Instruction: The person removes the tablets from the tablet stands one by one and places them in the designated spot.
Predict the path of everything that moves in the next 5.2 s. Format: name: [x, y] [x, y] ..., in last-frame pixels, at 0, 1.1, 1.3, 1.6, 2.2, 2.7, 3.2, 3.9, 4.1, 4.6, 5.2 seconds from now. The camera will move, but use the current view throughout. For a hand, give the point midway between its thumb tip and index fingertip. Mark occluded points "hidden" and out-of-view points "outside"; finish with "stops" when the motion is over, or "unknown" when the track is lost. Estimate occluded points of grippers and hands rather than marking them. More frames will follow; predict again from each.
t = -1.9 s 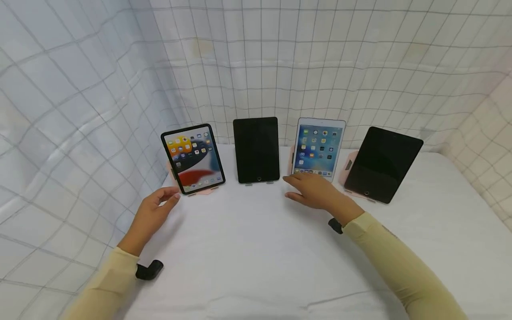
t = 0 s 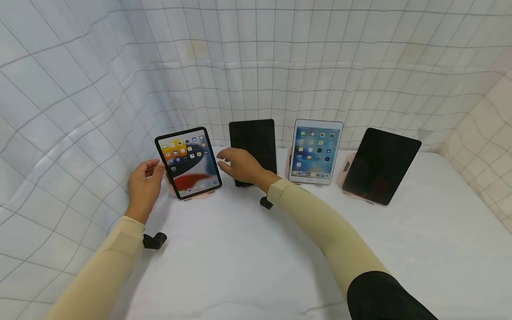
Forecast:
black-framed tablet with lit colorful screen: [189, 163] [189, 162] [188, 164] [189, 164] [189, 165] [196, 172] [200, 186] [203, 207] [201, 212] [200, 223] [199, 234]
left hand: [153, 162] [153, 156] [153, 157] [154, 158] [155, 156] [160, 161] [165, 170] [169, 189] [170, 193] [172, 204] [171, 216]
right hand: [211, 161] [203, 145] [203, 147] [204, 149] [208, 150] [214, 157] [218, 169] [222, 189] [222, 194] [222, 206] [220, 216]

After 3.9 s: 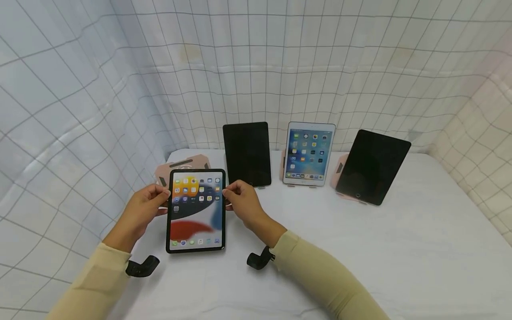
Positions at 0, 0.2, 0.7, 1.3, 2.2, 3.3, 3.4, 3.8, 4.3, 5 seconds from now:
black-framed tablet with lit colorful screen: [197, 210] [195, 215] [194, 226] [193, 238] [195, 245] stops
left hand: [163, 192] [163, 196] [166, 207] [165, 219] [169, 227] [169, 222] [173, 214] [193, 187] [210, 158] [216, 138]
right hand: [217, 191] [216, 197] [216, 209] [215, 219] [218, 227] [219, 222] [224, 216] [251, 189] [260, 160] [260, 134]

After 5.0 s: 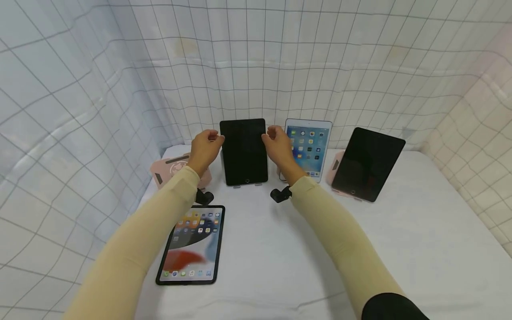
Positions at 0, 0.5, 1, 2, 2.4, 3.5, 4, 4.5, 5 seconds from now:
black tablet with dark screen: [244, 152] [244, 152] [244, 152] [244, 157] [241, 168] [240, 204] [242, 215] [243, 228] [244, 235]
left hand: [213, 135] [215, 137] [214, 137] [213, 141] [209, 150] [210, 181] [212, 192] [214, 202] [216, 209]
right hand: [257, 131] [256, 131] [257, 132] [258, 137] [257, 147] [258, 180] [260, 192] [262, 203] [263, 210]

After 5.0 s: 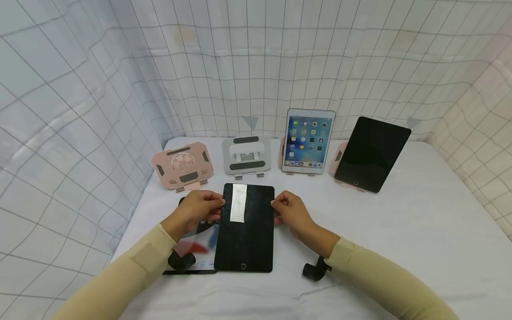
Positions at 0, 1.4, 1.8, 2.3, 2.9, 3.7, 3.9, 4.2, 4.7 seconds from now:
left hand: [217, 201] [220, 207] [219, 208] [220, 208] [220, 206] [273, 138] [274, 131] [274, 126] [279, 126]
right hand: [264, 203] [265, 206] [266, 207] [266, 209] [268, 205] [317, 137] [325, 130] [328, 126] [325, 125]

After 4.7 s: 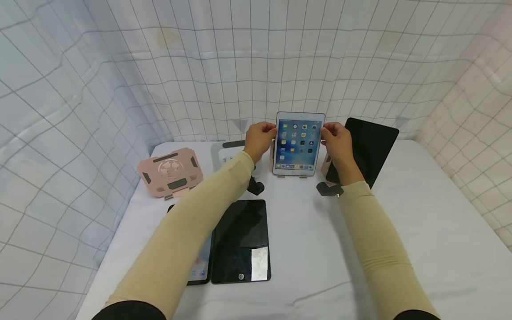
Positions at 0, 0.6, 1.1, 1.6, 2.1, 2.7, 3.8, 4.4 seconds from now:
white tablet with lit blue screen: [298, 144] [300, 146] [300, 161] [295, 179] [291, 196] [294, 217] [297, 235] [296, 236]
left hand: [269, 129] [271, 130] [269, 143] [262, 161] [257, 176] [259, 196] [261, 213] [259, 214]
right hand: [315, 127] [317, 129] [317, 140] [313, 154] [307, 170] [308, 188] [308, 207] [305, 208]

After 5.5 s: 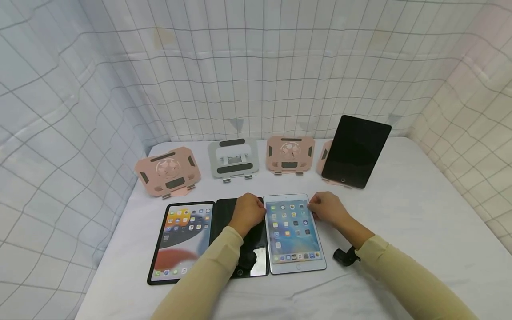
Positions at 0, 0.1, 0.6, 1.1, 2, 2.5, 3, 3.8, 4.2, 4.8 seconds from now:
black tablet with dark screen: [356, 151] [356, 151] [356, 151] [356, 151] [356, 153] [357, 154] [359, 154] [356, 177] [350, 196] [345, 214]
left hand: [256, 212] [256, 212] [261, 201] [289, 170] [326, 133] [329, 134] [331, 137] [325, 161] [317, 178] [310, 195]
right hand: [301, 206] [300, 206] [308, 193] [355, 165] [377, 143] [377, 143] [378, 144] [373, 160] [364, 173] [355, 189]

